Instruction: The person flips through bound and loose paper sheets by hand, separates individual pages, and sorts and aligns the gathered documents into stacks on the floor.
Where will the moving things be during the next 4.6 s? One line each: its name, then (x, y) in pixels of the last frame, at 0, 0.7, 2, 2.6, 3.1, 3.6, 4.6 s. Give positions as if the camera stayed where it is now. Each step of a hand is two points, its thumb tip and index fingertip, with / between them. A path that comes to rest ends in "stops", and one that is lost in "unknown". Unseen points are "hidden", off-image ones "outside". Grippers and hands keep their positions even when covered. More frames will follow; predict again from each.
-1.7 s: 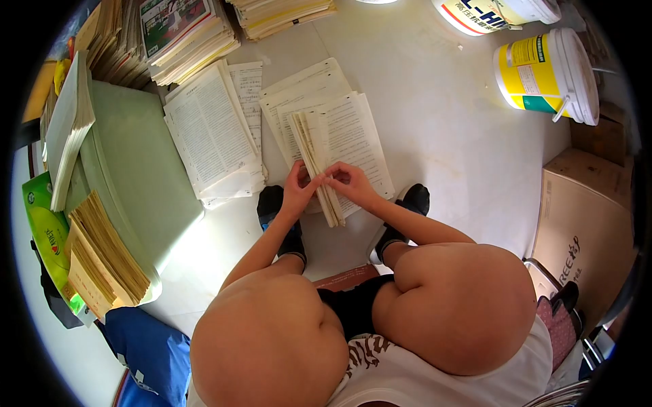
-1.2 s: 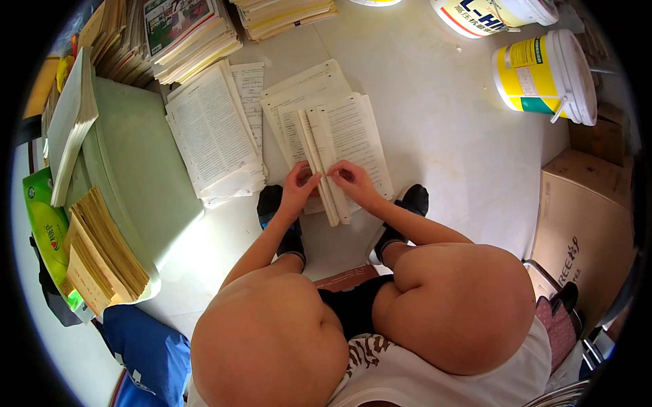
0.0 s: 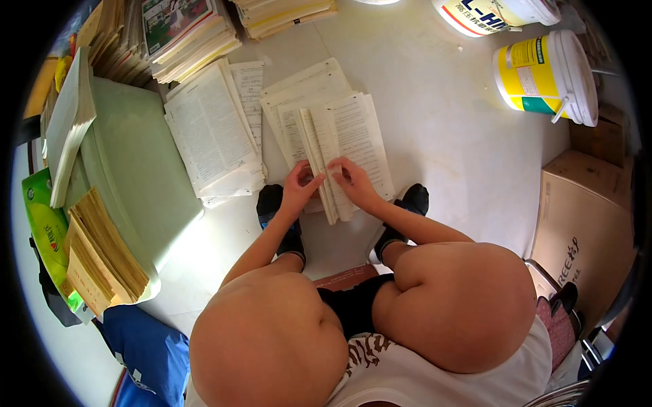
right hand: (337, 172)/(335, 165) (335, 172)/(336, 158) (329, 181)/(332, 166) (331, 178)/(333, 170) (328, 182)/(331, 173) (332, 177)/(337, 175) (335, 178)/(334, 173)

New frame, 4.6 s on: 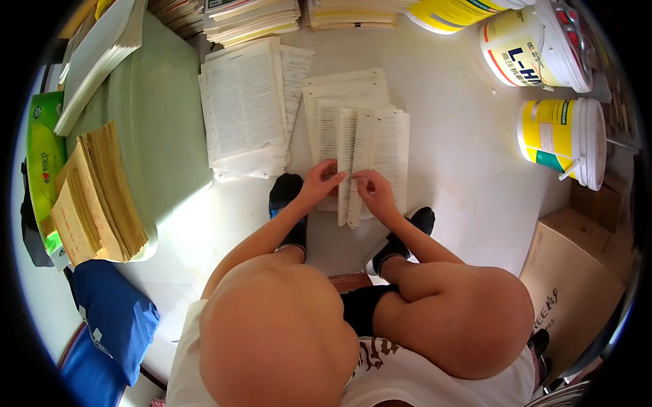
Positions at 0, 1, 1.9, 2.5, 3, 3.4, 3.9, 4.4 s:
right hand: (358, 183)/(358, 178) (347, 189)/(356, 180) (348, 190)/(356, 173) (351, 188)/(357, 174) (359, 183)/(365, 162) (348, 190)/(356, 175) (351, 190)/(357, 171) (358, 176)/(366, 157)

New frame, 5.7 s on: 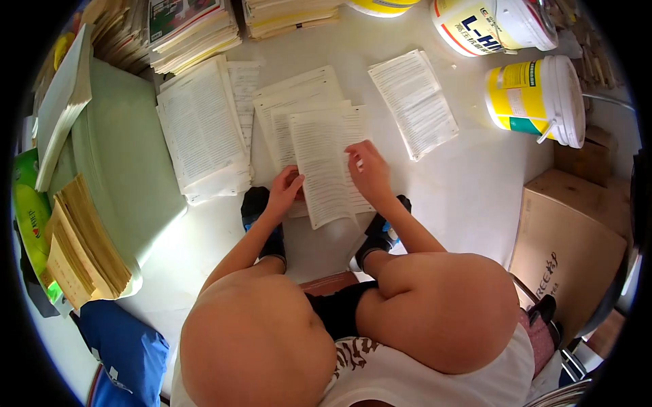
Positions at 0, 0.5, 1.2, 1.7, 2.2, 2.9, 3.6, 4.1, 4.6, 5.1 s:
right hand: (353, 162)/(351, 153) (320, 174)/(325, 165) (310, 184)/(315, 179) (311, 190)/(319, 180) (313, 184)/(318, 180) (322, 185)/(324, 164) (316, 185)/(317, 172) (318, 181)/(320, 172) (312, 188)/(315, 181) (314, 186)/(316, 179)

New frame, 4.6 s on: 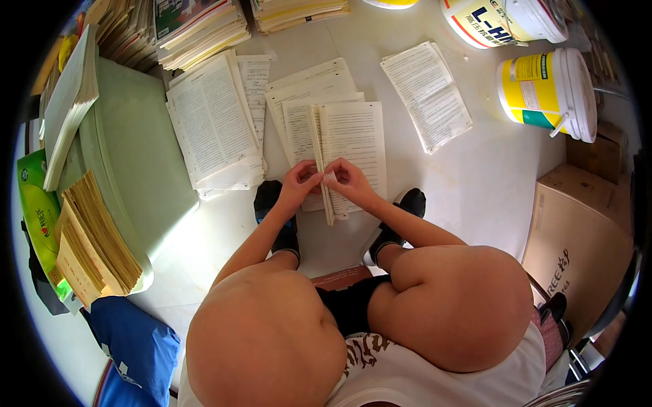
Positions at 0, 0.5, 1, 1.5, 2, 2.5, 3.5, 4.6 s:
right hand: (326, 181)/(329, 174) (328, 179)/(330, 172) (328, 177)/(332, 173) (327, 182)/(331, 178) (330, 176)/(334, 173) (327, 182)/(333, 175) (327, 185)/(334, 176) (336, 173)/(337, 164)

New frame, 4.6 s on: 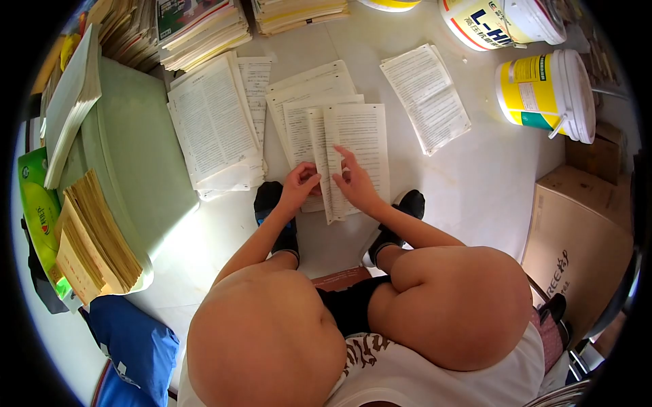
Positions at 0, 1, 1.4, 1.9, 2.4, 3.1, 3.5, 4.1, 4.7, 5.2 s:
right hand: (336, 174)/(336, 165) (330, 185)/(332, 175) (330, 183)/(331, 174) (329, 186)/(333, 176) (326, 188)/(331, 179) (328, 188)/(332, 180) (327, 189)/(331, 180) (332, 187)/(335, 178) (331, 186)/(332, 169) (329, 185)/(332, 157)

